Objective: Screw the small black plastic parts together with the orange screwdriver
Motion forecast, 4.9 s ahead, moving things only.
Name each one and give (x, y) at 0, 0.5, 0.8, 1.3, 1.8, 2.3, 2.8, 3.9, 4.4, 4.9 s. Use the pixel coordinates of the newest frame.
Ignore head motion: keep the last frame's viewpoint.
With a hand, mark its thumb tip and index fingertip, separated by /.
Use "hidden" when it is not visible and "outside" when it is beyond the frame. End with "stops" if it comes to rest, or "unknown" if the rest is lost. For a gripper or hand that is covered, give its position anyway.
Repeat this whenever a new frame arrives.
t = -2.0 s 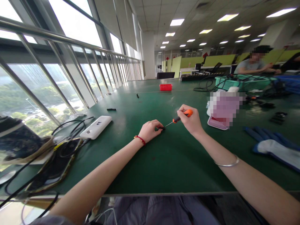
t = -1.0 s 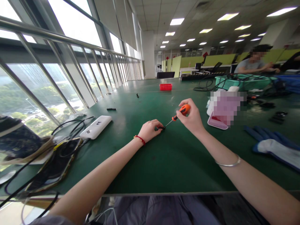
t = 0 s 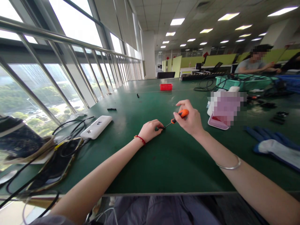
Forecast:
right hand: (175, 114)/(176, 109) (173, 115)/(174, 115) (174, 115)/(177, 105) (173, 114)/(175, 111) (173, 114)/(174, 111) (171, 117)/(172, 108) (171, 117)/(174, 106) (171, 118)/(174, 123) (171, 117)/(175, 123) (170, 118)/(172, 109)

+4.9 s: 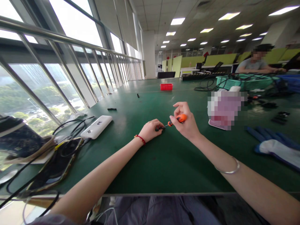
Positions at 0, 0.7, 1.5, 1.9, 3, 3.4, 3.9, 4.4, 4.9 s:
orange and black screwdriver: (175, 121) (172, 118) (174, 121) (174, 122) (175, 123) (172, 120) (171, 121) (169, 122) (169, 124)
left hand: (161, 131)/(164, 129) (161, 131)/(164, 129) (161, 131)/(164, 129) (161, 130)/(163, 129) (160, 129)/(163, 128) (160, 125)/(162, 123) (163, 123)/(163, 123) (163, 125)/(162, 125) (162, 126)/(164, 125)
right hand: (170, 118)/(173, 109) (170, 120)/(172, 108) (169, 119)/(169, 114) (168, 120)/(168, 115) (169, 119)/(167, 119) (165, 124)/(166, 121) (167, 125)/(166, 123) (166, 127)/(165, 125) (166, 128)/(165, 126)

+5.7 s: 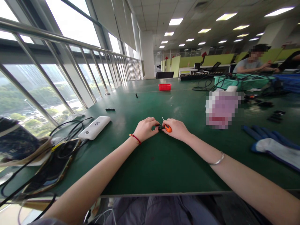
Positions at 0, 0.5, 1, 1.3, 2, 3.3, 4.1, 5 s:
orange and black screwdriver: (166, 126) (172, 121) (173, 122) (173, 122) (173, 122) (173, 116) stops
small black plastic part assembly: (160, 128) (158, 125) (139, 115) (117, 121) (115, 122) hidden (158, 128) (158, 127)
left hand: (157, 127)/(159, 126) (154, 124)/(156, 123) (140, 117)/(140, 117) (118, 121)/(115, 120) (117, 119)/(111, 120) (117, 119)/(117, 120) (159, 129)/(160, 129) (160, 129)/(160, 129)
right hand: (164, 129)/(164, 128) (168, 125)/(169, 123) (170, 125)/(170, 123) (170, 125)/(170, 124) (170, 126)/(170, 124) (170, 118)/(170, 114) (172, 112)/(176, 115) (172, 112)/(175, 116)

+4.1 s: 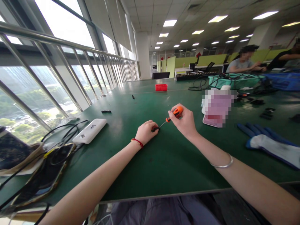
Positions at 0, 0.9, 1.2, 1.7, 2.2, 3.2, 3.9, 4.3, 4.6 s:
right hand: (169, 112)/(173, 116) (169, 113)/(172, 117) (168, 113)/(172, 117) (169, 115)/(173, 109) (170, 112)/(173, 111) (174, 111)/(175, 116) (171, 111)/(172, 115) (168, 113)/(170, 115) (167, 116)/(169, 113)

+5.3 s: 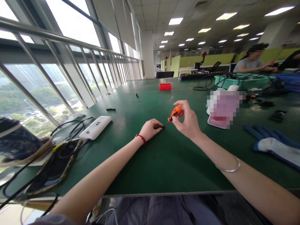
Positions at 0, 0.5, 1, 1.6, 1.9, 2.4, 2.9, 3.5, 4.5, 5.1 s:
right hand: (172, 117)/(174, 106) (171, 115)/(174, 108) (171, 114)/(173, 114) (172, 116)/(173, 107) (172, 114)/(173, 113) (173, 115)/(175, 105) (173, 117)/(174, 106) (170, 115)/(172, 111) (170, 116)/(170, 111) (172, 116)/(175, 103)

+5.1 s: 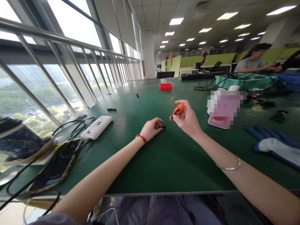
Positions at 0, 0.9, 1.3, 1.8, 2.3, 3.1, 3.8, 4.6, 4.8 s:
orange and black screwdriver: (175, 114) (177, 116) (177, 119) (176, 119) (174, 120) (174, 121) (175, 122) (169, 121) (169, 123)
right hand: (173, 116)/(175, 104) (173, 113)/(175, 110) (173, 115)/(176, 121) (171, 117)/(173, 118) (169, 118)/(171, 113) (169, 119)/(169, 114) (167, 118)/(168, 115) (166, 126)/(165, 123) (166, 127)/(164, 125)

